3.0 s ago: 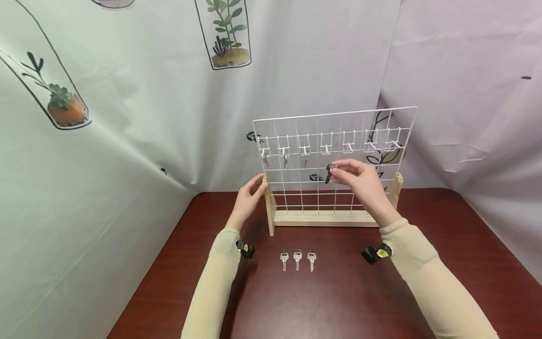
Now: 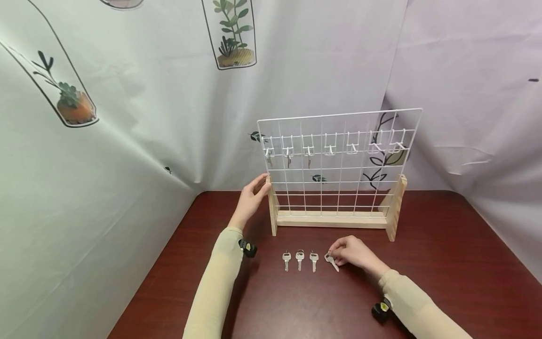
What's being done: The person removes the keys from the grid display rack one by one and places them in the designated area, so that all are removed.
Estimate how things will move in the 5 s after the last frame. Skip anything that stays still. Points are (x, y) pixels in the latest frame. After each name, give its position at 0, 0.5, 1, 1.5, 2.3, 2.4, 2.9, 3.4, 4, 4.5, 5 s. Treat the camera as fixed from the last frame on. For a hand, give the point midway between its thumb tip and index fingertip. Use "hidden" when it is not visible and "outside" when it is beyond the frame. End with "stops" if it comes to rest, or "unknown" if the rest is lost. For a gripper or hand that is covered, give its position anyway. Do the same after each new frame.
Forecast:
right hand: (327, 258) (327, 258) (327, 260) (328, 261) (327, 262) (327, 262) (338, 249) (344, 216) (335, 190) (329, 179) (318, 172)

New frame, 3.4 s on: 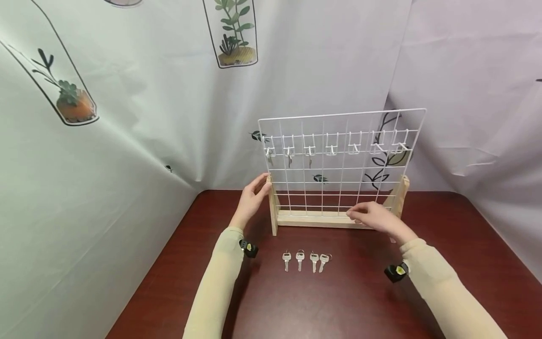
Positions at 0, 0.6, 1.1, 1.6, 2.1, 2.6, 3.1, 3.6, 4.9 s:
silver key with ring: (310, 160) (310, 160) (310, 160) (310, 160) (310, 160) (307, 162) (308, 166) (309, 175) (357, 218)
right hand: (345, 216) (336, 191) (330, 179) (319, 172) (309, 160) (306, 159) (307, 159) (309, 167) (354, 212)

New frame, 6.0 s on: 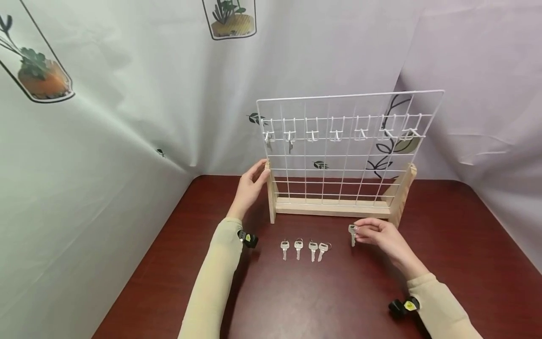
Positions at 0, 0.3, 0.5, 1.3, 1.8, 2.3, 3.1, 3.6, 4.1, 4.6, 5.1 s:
silver key with ring: (352, 234) (350, 237) (347, 245) (345, 254) stops
right hand: (355, 230) (352, 234) (348, 241) (342, 250) (341, 251) (342, 253) (342, 255) (343, 253) (353, 230) (357, 209) (355, 183)

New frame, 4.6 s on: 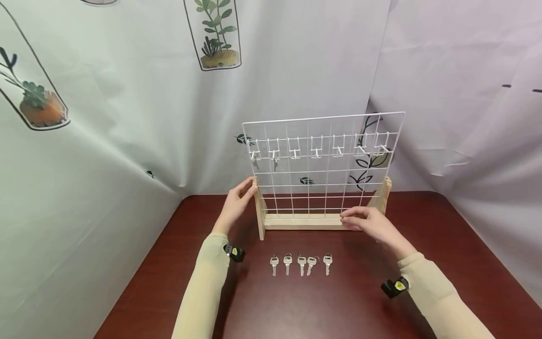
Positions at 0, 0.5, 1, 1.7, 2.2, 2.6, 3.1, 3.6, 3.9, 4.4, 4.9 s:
silver key with ring: (275, 163) (275, 163) (275, 163) (275, 163) (273, 165) (272, 168) (272, 169) (279, 184) (298, 194) (316, 195) (322, 195)
right hand: (341, 219) (337, 194) (304, 182) (275, 169) (269, 164) (270, 162) (271, 165) (278, 180) (297, 189) (314, 189) (321, 190)

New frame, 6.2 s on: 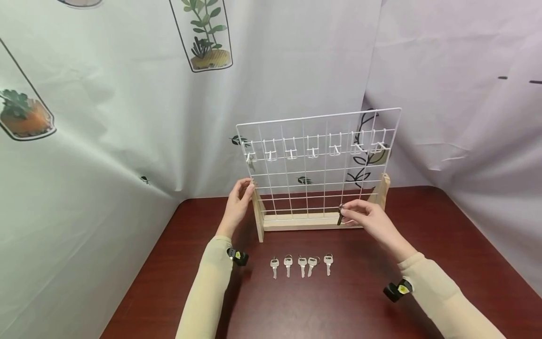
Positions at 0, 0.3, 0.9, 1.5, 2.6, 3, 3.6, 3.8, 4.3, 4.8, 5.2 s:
silver key with ring: (340, 216) (343, 218) (350, 233) (353, 249) (358, 247) (347, 252) (345, 258) (345, 259) stops
right hand: (341, 213) (343, 217) (350, 231) (353, 248) (358, 245) (346, 250) (342, 257) stops

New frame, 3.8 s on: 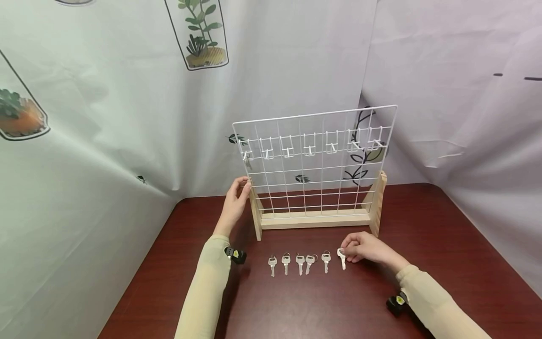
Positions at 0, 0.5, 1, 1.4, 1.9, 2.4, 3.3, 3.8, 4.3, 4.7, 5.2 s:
right hand: (340, 255) (339, 258) (339, 257) (340, 257) (341, 257) (341, 258) (340, 235) (330, 216) (314, 196) (293, 182) (268, 171)

